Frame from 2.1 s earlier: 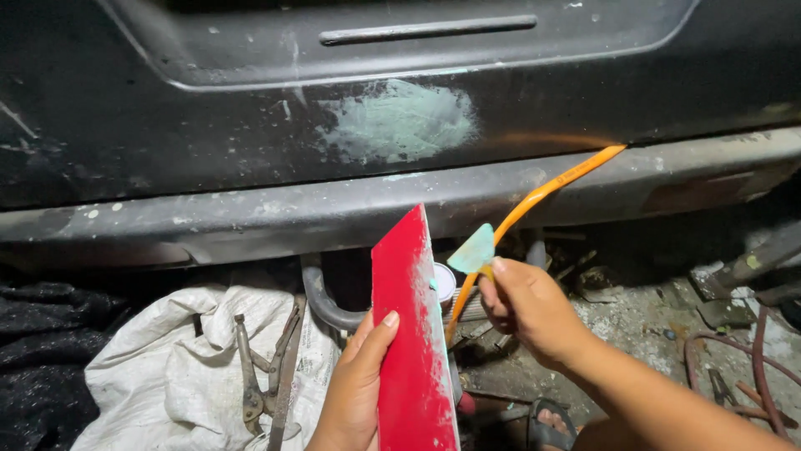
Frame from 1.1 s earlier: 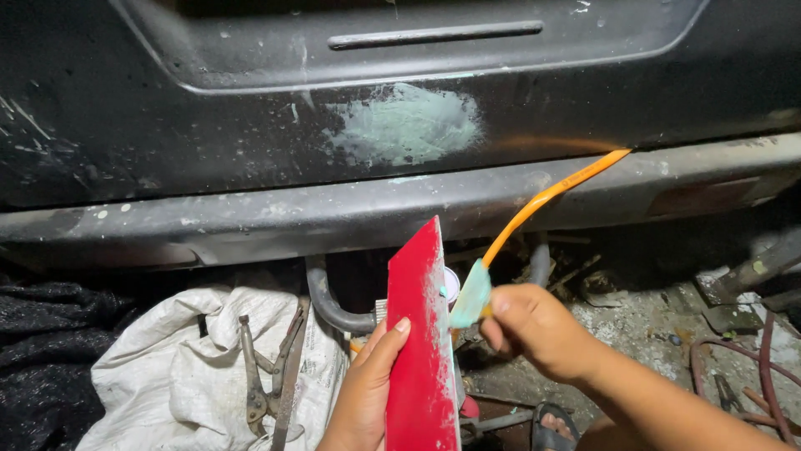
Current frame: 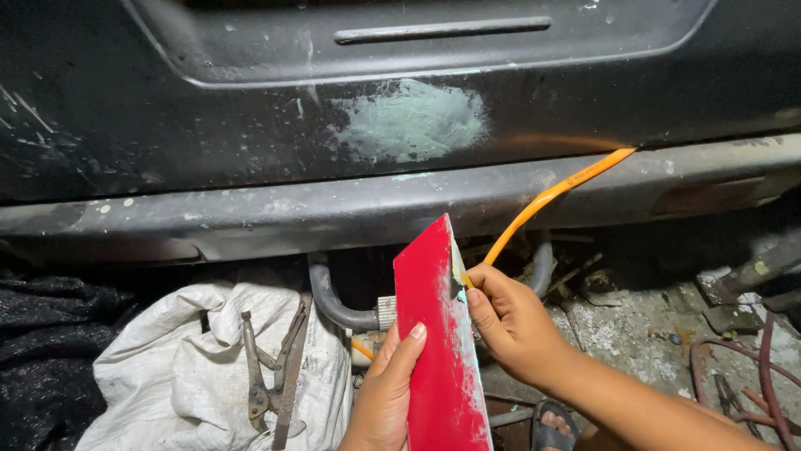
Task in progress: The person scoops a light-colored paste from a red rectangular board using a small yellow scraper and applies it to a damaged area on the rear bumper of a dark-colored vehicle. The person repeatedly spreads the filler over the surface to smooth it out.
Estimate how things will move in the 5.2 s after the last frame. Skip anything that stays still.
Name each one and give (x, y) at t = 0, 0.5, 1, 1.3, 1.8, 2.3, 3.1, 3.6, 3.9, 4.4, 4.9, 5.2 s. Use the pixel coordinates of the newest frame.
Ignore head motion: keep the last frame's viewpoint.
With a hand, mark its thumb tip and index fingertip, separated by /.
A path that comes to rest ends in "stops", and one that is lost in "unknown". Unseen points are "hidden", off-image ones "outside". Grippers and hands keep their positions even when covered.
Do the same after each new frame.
red rectangular board: (441, 347) (438, 345) (444, 350) (443, 349) (428, 336) (422, 342) (402, 333) (423, 343) (420, 346) (406, 339) (415, 332) (412, 330)
small yellow scraper: (461, 272) (459, 283) (459, 283) (458, 283) (463, 267) (493, 253) (452, 291) (448, 280) (451, 275) (457, 276) (468, 249) (467, 262)
left hand: (421, 324)/(434, 303) (420, 324)/(428, 301) (429, 329)/(447, 309) (428, 327)/(446, 314) (414, 327)/(431, 299) (411, 335)/(419, 305) (389, 317)/(395, 300) (404, 320)/(419, 308) (407, 321)/(424, 312) (398, 316)/(423, 331) (393, 310)/(406, 292) (389, 310)/(397, 292)
right hand: (469, 293)/(451, 299) (464, 305)/(454, 319) (463, 309)/(450, 322) (461, 309)/(449, 323) (479, 291)/(465, 316) (516, 267)/(497, 300) (475, 298)/(481, 335) (470, 285)/(469, 329) (473, 287)/(472, 322) (478, 293)/(472, 303) (492, 268)/(474, 265) (488, 282)/(452, 266)

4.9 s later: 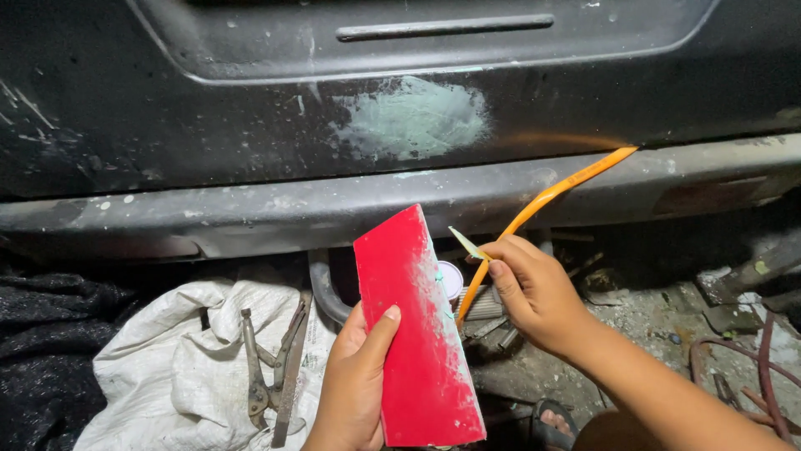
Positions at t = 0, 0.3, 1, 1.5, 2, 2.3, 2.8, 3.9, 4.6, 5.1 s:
red rectangular board: (416, 328) (413, 326) (397, 319) (428, 348) (404, 337) (409, 329) (409, 331) (398, 315) (404, 297) (388, 293)
small yellow scraper: (469, 246) (468, 259) (449, 315) (469, 265) (457, 267) (483, 238) (460, 267) (449, 260) (431, 267) (455, 241)
left hand: (394, 306)/(407, 289) (390, 307)/(398, 289) (382, 306)/(384, 290) (415, 317)/(427, 309) (390, 308)/(411, 297) (395, 311)/(403, 295) (396, 315)/(402, 300) (376, 296)/(386, 285) (382, 278)/(399, 267) (366, 280)/(372, 262)
right hand: (494, 265)/(476, 262) (489, 278)/(453, 263) (470, 311)/(484, 354) (490, 280)/(471, 288) (479, 282)/(472, 299) (502, 251)/(492, 286) (478, 273)/(486, 309) (469, 261)/(474, 305) (447, 281)/(443, 280) (472, 256)/(461, 279)

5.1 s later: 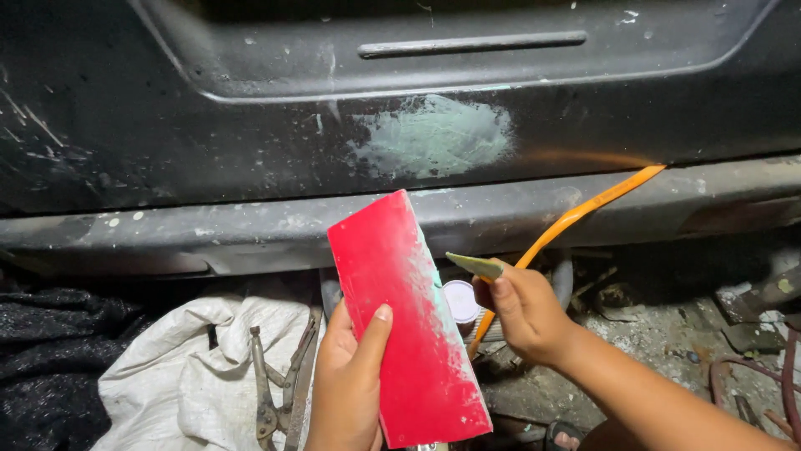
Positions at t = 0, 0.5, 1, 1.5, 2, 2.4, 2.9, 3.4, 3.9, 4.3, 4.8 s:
red rectangular board: (407, 321) (416, 346) (416, 353) (405, 348) (420, 351) (423, 356) (401, 345) (403, 354) (398, 351) (398, 353) (413, 355)
small yellow scraper: (477, 266) (471, 263) (466, 257) (450, 277) (473, 263) (463, 297) (459, 289) (461, 270) (447, 300) (444, 326) (461, 287)
left hand: (384, 308)/(390, 286) (395, 323)/(405, 302) (402, 325)/(419, 308) (388, 323)/(404, 309) (399, 326)/(410, 307) (409, 333)/(425, 313) (382, 332)/(396, 303) (389, 334)/(395, 318) (386, 331)/(393, 314) (382, 333)/(391, 319) (393, 330)/(405, 315)
right hand: (496, 283)/(481, 304) (489, 276)/(483, 313) (483, 269)/(485, 312) (468, 287)/(475, 326) (491, 273)/(501, 318) (486, 313)/(470, 311) (483, 304)/(488, 325) (480, 280)/(485, 315) (466, 304)/(480, 335) (463, 330)/(484, 359) (482, 294)/(485, 330)

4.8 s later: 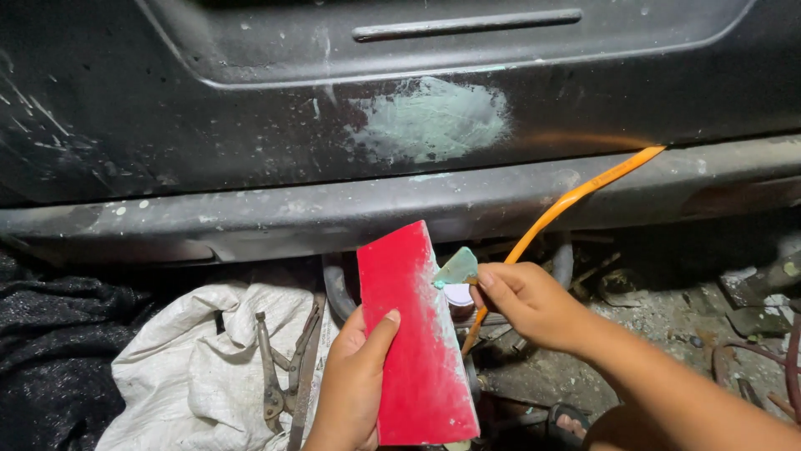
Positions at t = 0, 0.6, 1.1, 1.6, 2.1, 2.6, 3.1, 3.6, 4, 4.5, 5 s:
red rectangular board: (413, 336) (401, 333) (391, 327) (407, 337) (410, 347) (410, 348) (413, 342) (404, 332) (408, 331) (422, 339) (429, 348)
small yellow scraper: (459, 269) (446, 319) (453, 262) (460, 252) (460, 247) (457, 254) (445, 293) (444, 281) (478, 250) (462, 277) (469, 289)
left hand: (393, 311)/(405, 298) (383, 309)/(400, 290) (379, 312)/(385, 301) (392, 314)/(399, 299) (396, 317)/(416, 299) (402, 318)/(413, 310) (397, 313)/(410, 305) (384, 310)/(396, 291) (395, 315)/(402, 301) (409, 315)/(420, 297) (414, 321)/(424, 308)
right hand: (480, 276)/(483, 311) (457, 323)/(454, 320) (472, 278)/(464, 272) (483, 267)/(462, 267) (477, 261)/(468, 289) (476, 263)/(476, 300) (469, 303)/(454, 302) (466, 288)/(471, 301) (500, 263)/(481, 294) (483, 283)/(482, 313) (488, 297)/(496, 329)

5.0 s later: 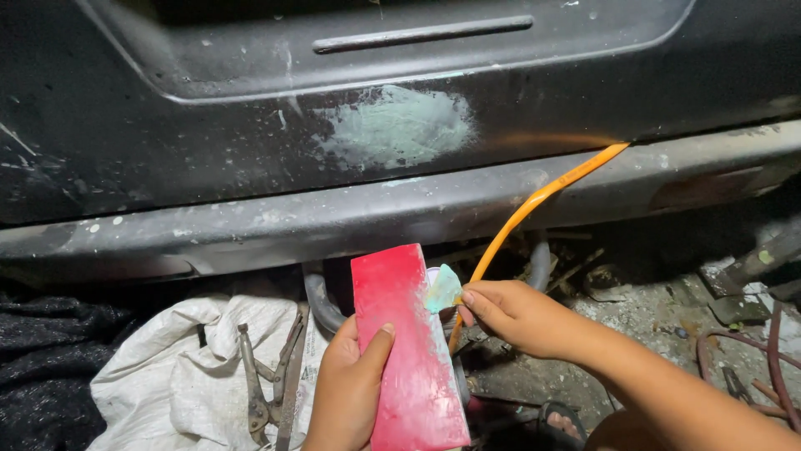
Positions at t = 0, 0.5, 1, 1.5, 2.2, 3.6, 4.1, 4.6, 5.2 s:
red rectangular board: (405, 351) (408, 347) (407, 347) (412, 345) (412, 315) (428, 338) (434, 345) (428, 334) (424, 325)
small yellow scraper: (444, 291) (446, 295) (452, 279) (439, 260) (463, 260) (483, 311) (484, 312) (474, 301) (477, 304)
left hand: (389, 325)/(400, 311) (392, 325)/(403, 307) (388, 322)/(403, 314) (416, 320)/(426, 312) (408, 294)/(414, 311) (416, 319)/(423, 307) (426, 325)/(432, 317) (416, 318)/(423, 309) (416, 316)/(421, 305)
right hand: (463, 298)/(472, 328) (466, 300)/(471, 332) (472, 293)/(464, 313) (457, 273)/(457, 306) (481, 263)/(477, 305) (501, 308)/(539, 316) (501, 309)/(525, 333) (491, 302)/(500, 334) (494, 301)/(503, 336)

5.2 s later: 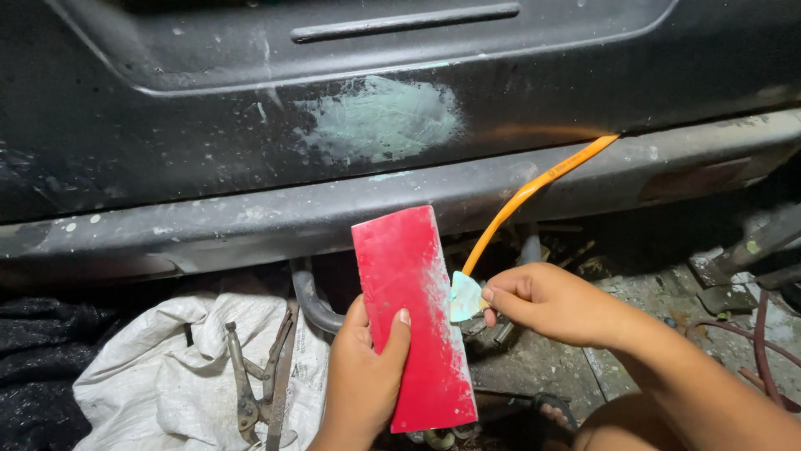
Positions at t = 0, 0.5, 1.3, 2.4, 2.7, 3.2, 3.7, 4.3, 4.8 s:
red rectangular board: (413, 321) (416, 329) (409, 334) (417, 339) (417, 342) (418, 336) (406, 327) (370, 302) (374, 298)
small yellow scraper: (467, 298) (465, 275) (439, 282) (438, 284) (438, 290) (436, 289) (429, 288) (451, 274) (435, 290)
left hand: (404, 312)/(409, 300) (401, 312)/(410, 295) (391, 312)/(405, 289) (404, 314)/(444, 325) (408, 317)/(442, 333) (397, 314)/(421, 302) (378, 308)/(386, 286) (349, 303)/(350, 283) (370, 313)/(364, 292)
right hand: (484, 295)/(492, 329) (491, 285)/(474, 284) (463, 298)/(446, 265) (455, 309)/(444, 274) (455, 316)/(445, 278) (450, 318)/(440, 280) (449, 319)/(434, 285) (475, 283)/(463, 315) (455, 297)/(457, 331)

